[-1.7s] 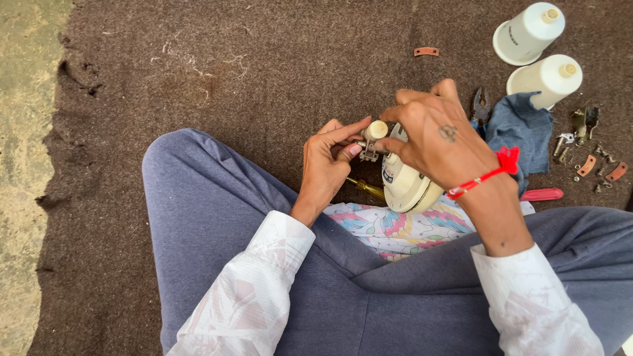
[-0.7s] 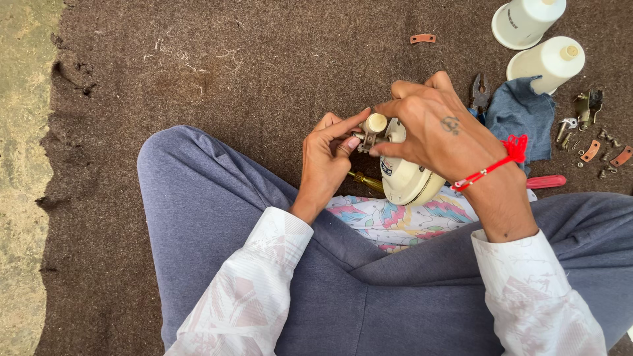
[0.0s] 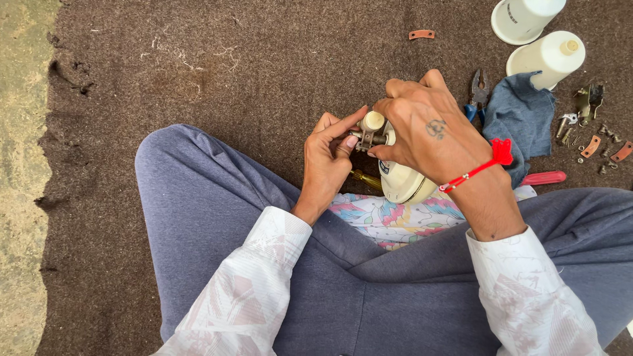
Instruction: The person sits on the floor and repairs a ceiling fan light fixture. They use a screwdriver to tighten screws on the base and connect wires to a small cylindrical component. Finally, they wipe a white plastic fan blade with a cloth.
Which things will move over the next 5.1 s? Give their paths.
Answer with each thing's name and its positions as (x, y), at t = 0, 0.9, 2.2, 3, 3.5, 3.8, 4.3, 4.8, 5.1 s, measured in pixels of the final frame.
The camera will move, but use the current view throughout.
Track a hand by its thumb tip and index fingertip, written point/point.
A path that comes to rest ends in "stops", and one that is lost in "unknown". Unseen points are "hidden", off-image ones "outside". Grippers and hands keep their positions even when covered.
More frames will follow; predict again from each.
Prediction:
right hand: (376, 156)/(381, 117) (379, 150)/(376, 113) (385, 134)/(379, 106) (384, 131)/(375, 110) (384, 132)/(377, 106) (385, 133)/(378, 107) (387, 132)/(379, 105) (389, 132)/(380, 104) (389, 135)/(381, 111)

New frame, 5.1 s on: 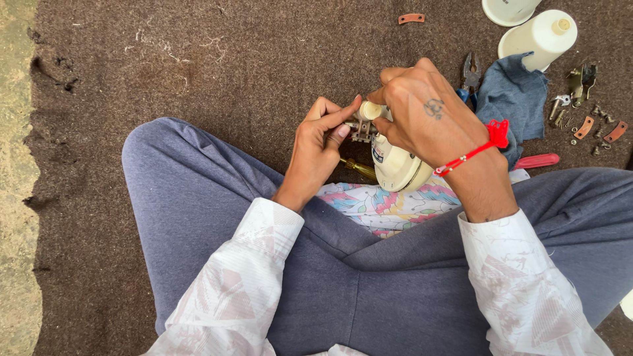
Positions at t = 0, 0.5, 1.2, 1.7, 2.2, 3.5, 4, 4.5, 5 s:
cream ceiling fan motor with capacitor: (401, 155) (400, 153) (401, 145) (401, 147) (393, 139) (392, 127) stops
left hand: (349, 129)/(362, 97) (347, 130)/(357, 97) (347, 131)/(358, 96) (347, 131)/(357, 96) (345, 131)/(352, 97) stops
right hand: (377, 122)/(368, 98) (373, 126)/(365, 106) (396, 88)/(372, 64) (385, 95)/(358, 65) (374, 123)/(370, 115) (359, 137)/(355, 125) (357, 131)/(370, 139) stops

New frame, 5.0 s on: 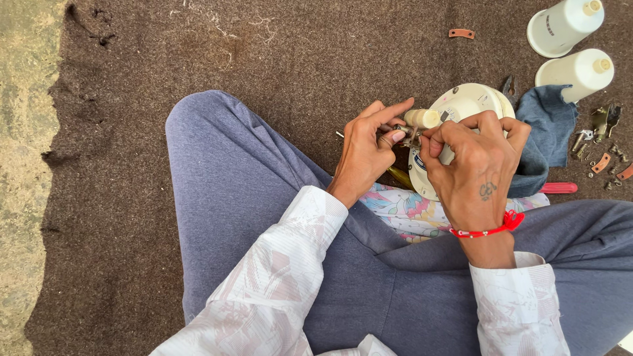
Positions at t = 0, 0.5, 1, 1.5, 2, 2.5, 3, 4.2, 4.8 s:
cream ceiling fan motor with capacitor: (451, 138) (452, 138) (454, 138) (456, 139) (457, 140) (459, 141) (464, 147) (460, 147) (456, 147)
yellow-handled screwdriver: (395, 173) (395, 173) (395, 173) (395, 173) (395, 173) (395, 173) hidden (572, 105) (523, 116)
right hand: (424, 137)/(436, 149) (419, 137)/(436, 150) (424, 139)/(438, 154) (425, 136)/(437, 152) (421, 142)/(439, 155) (406, 203)/(399, 188) (390, 213)/(384, 205) (553, 104)/outside (473, 129)/(579, 113)

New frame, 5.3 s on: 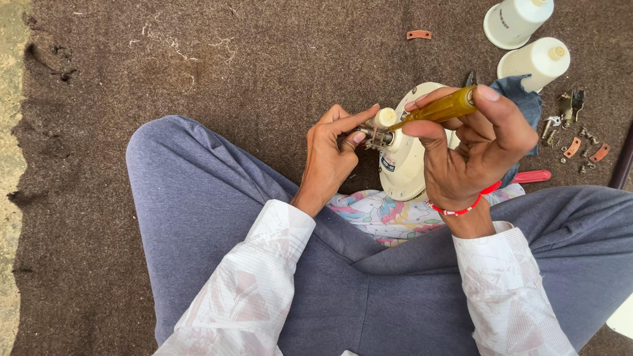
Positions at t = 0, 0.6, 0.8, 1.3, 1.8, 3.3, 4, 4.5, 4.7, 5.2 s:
yellow-handled screwdriver: (433, 111) (430, 112) (429, 111) (429, 112) (421, 110) (421, 121) (410, 120) (418, 120) (419, 120) (411, 120)
right hand: (403, 126)/(482, 99) (401, 126)/(477, 101) (401, 126)/(478, 101) (434, 116)/(482, 94) (438, 105)/(466, 96) (431, 115)/(467, 113) (428, 117)/(451, 113) (425, 119)/(454, 115) (432, 114)/(452, 112) (423, 116)/(436, 110)

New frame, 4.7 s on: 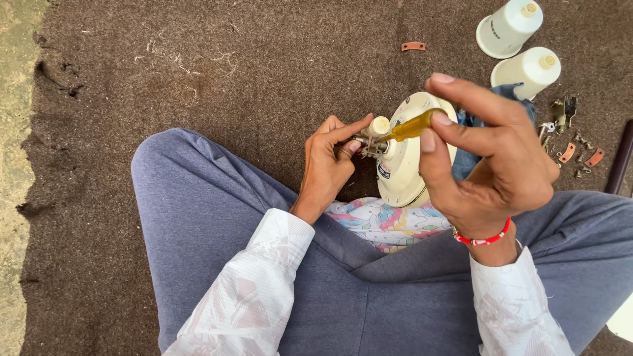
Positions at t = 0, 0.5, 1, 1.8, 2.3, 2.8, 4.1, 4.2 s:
right hand: (424, 121)/(442, 119) (415, 123)/(426, 117) (413, 118)/(430, 110) (424, 121)/(444, 127) (416, 131)/(438, 128) (418, 128)/(453, 128) (429, 123)/(457, 119) (431, 124)/(447, 122)

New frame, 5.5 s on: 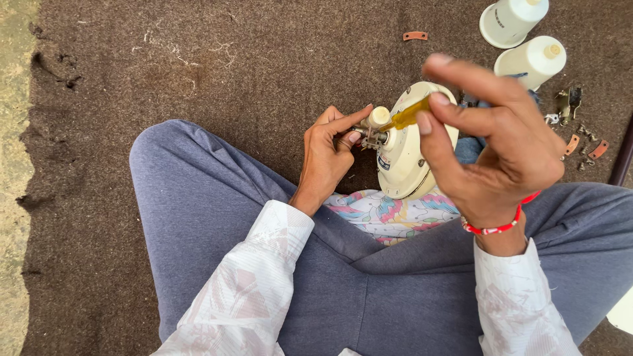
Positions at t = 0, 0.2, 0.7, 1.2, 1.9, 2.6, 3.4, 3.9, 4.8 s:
yellow-handled screwdriver: (405, 117) (412, 119) (410, 116) (415, 114) (405, 113) (391, 119) (384, 123) (386, 124) (394, 121)
right hand: (427, 109)/(446, 109) (433, 99)/(457, 99) (424, 95)/(450, 95) (421, 109)/(468, 105) (385, 108)/(414, 103) (429, 120)/(425, 107) (428, 116)/(392, 100) (423, 129)/(436, 118) (447, 116)/(392, 113)

